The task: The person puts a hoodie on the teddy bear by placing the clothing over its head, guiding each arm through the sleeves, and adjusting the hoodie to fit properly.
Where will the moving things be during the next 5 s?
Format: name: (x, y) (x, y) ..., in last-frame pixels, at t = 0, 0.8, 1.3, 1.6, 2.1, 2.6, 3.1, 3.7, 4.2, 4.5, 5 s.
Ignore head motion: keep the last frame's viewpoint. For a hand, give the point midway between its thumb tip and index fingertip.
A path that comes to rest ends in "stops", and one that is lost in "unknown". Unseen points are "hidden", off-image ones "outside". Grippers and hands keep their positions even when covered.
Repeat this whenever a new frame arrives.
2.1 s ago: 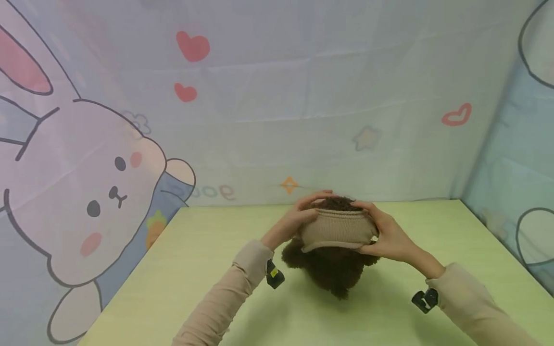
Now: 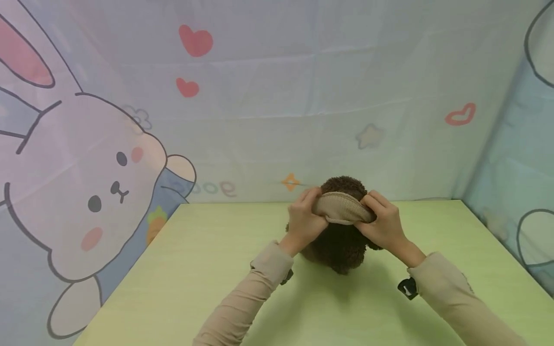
dark brown teddy bear: (340, 238) (338, 236) (347, 242) (348, 245) (346, 242) (344, 247) (347, 244) (349, 244) stops
small beige hoodie with badge: (342, 208) (338, 210) (341, 218) (344, 226) (344, 221) (342, 229) (348, 222) (348, 222) (344, 222) stops
left hand: (317, 202) (315, 199) (322, 202) (318, 218) (308, 219) (298, 233) (314, 244) (330, 242) (332, 243) (333, 246) (333, 251)
right hand: (350, 209) (349, 208) (348, 209) (357, 219) (367, 221) (372, 232) (375, 225) (373, 234) (361, 231) (366, 225) (364, 216)

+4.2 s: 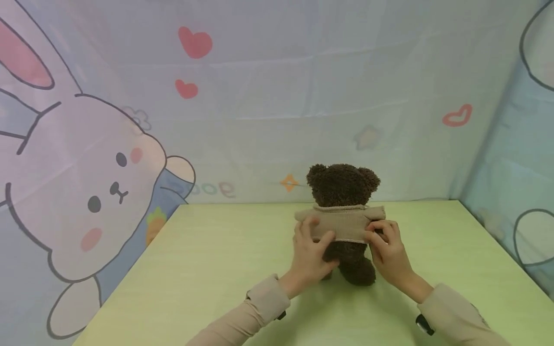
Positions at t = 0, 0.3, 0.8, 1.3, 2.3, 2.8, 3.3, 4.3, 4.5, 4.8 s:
dark brown teddy bear: (346, 245) (348, 245) (349, 247) (347, 248) (349, 247) (352, 243) (336, 242) (336, 258) stops
small beige hoodie with badge: (342, 223) (343, 224) (340, 226) (338, 225) (343, 227) (342, 235) (316, 231) (336, 238) stops
left hand: (331, 243) (331, 247) (331, 251) (329, 250) (345, 245) (329, 233) (321, 220) (315, 234) (311, 234) (305, 240)
right hand: (359, 231) (364, 225) (362, 217) (367, 221) (374, 249) (344, 261) (322, 269) (351, 247) (349, 247) (348, 251)

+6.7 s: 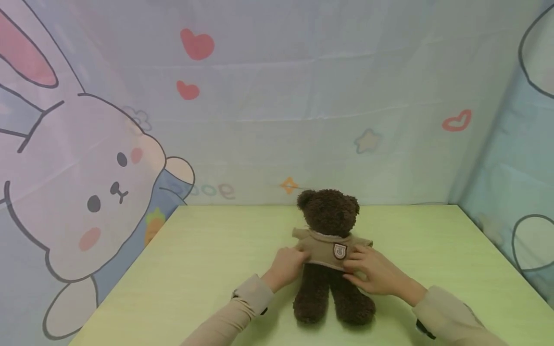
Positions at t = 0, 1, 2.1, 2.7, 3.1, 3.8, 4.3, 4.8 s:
left hand: (299, 253) (311, 230) (314, 241) stops
right hand: (338, 266) (329, 234) (355, 232) (349, 250) (347, 246) (348, 241) (346, 240) (350, 236)

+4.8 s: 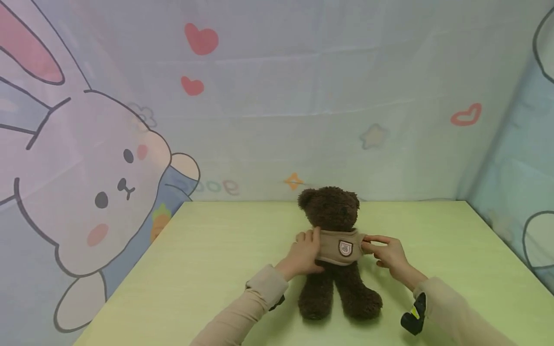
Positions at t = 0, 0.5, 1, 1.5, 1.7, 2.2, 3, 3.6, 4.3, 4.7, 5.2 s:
left hand: (317, 243) (319, 244) (319, 245) (318, 244) (318, 243) (304, 239) (311, 231) (304, 234) (310, 230) (305, 234) (308, 236)
right hand: (356, 236) (355, 241) (364, 245) (359, 235) (360, 232) (361, 234) stops

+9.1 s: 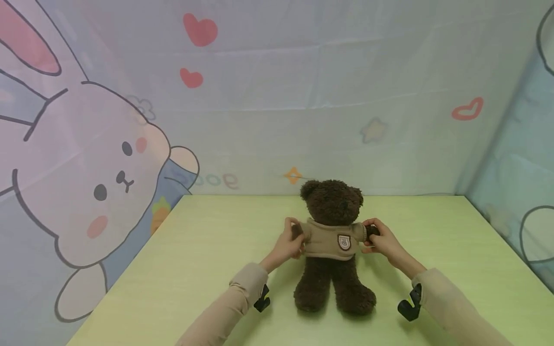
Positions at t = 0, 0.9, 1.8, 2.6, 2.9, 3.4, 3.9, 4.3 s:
left hand: (299, 225) (295, 232) (303, 224) (311, 248) (319, 256) (318, 261) (319, 249) (320, 253)
right hand: (359, 226) (355, 226) (343, 220) (343, 250) (342, 248) (354, 254) (353, 249) (349, 238)

